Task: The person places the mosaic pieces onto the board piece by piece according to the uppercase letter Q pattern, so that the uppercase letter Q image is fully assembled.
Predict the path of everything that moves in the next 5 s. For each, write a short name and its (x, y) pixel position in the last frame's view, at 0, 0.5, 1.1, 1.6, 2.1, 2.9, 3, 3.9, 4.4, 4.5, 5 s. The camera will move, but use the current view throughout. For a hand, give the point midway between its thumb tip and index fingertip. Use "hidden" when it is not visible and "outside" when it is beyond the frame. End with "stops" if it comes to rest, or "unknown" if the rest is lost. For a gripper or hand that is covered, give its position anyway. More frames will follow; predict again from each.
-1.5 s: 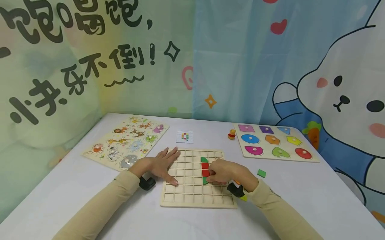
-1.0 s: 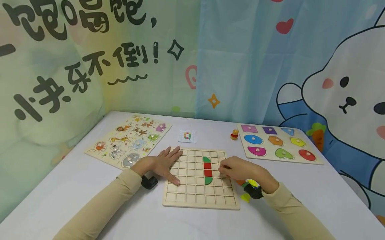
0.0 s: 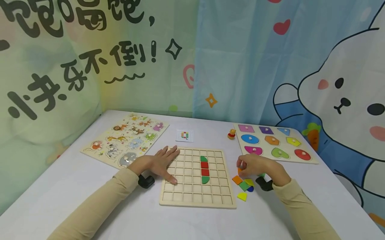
orange square tile: (241, 171) (241, 171) (240, 166) (229, 164) (204, 166) (197, 177) (197, 177) (197, 179) stops
right hand: (242, 171) (242, 171) (241, 168) (229, 164) (208, 165) (200, 174) stops

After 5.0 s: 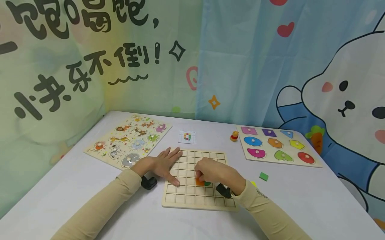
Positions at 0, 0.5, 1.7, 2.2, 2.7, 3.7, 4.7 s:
yellow quarter-circle tile: (252, 185) (252, 185) (252, 185) (252, 185) (253, 185) (250, 178) (246, 167)
right hand: (204, 178) (211, 170) (250, 174) (250, 179) (248, 179) (247, 173) (246, 170)

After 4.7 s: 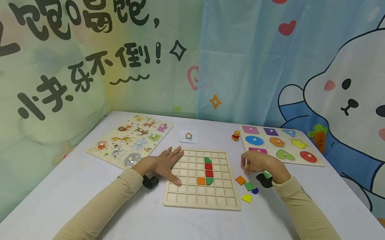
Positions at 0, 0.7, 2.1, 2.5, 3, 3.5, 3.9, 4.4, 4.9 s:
yellow quarter-circle tile: (247, 167) (218, 165) (193, 178) (192, 177) (192, 177) (194, 174) (192, 178) stops
right hand: (247, 169) (222, 166) (199, 180) (199, 179) (198, 178) (198, 175) (200, 177) (199, 182) (199, 178)

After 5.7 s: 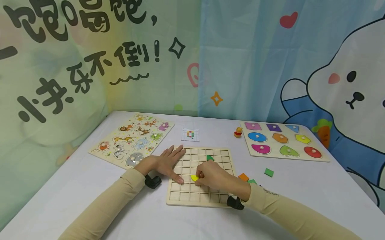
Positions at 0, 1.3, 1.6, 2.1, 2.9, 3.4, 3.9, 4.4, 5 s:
green square tile: (269, 173) (269, 173) (269, 173) (269, 173) (269, 173) (264, 168) (243, 165) (215, 162) (197, 168)
right hand: (200, 180) (202, 178) (211, 171) (248, 168) (272, 174) (267, 170) (247, 167) (220, 164) (202, 169)

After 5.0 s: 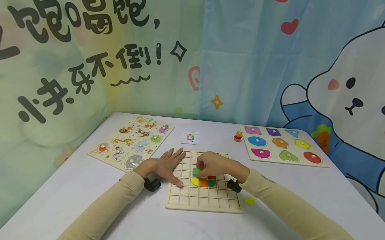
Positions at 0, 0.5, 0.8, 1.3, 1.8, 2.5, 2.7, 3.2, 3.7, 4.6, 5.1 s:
green square tile: (252, 188) (252, 188) (252, 188) (252, 188) (252, 188) (252, 188) (252, 188) (252, 188) (252, 188) (230, 172) (213, 163)
right hand: (202, 172) (200, 173) (200, 174) (201, 174) (204, 174) (238, 176) (249, 181) (255, 189) (254, 188) (235, 173) (218, 164)

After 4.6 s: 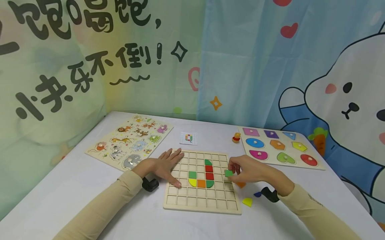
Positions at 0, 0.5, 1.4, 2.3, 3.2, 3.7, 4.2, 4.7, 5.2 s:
green square tile: (229, 173) (212, 164) (193, 167) stops
right hand: (233, 174) (217, 165) (198, 166) (199, 167) (203, 169) (217, 170) (247, 192) (248, 200) (246, 199)

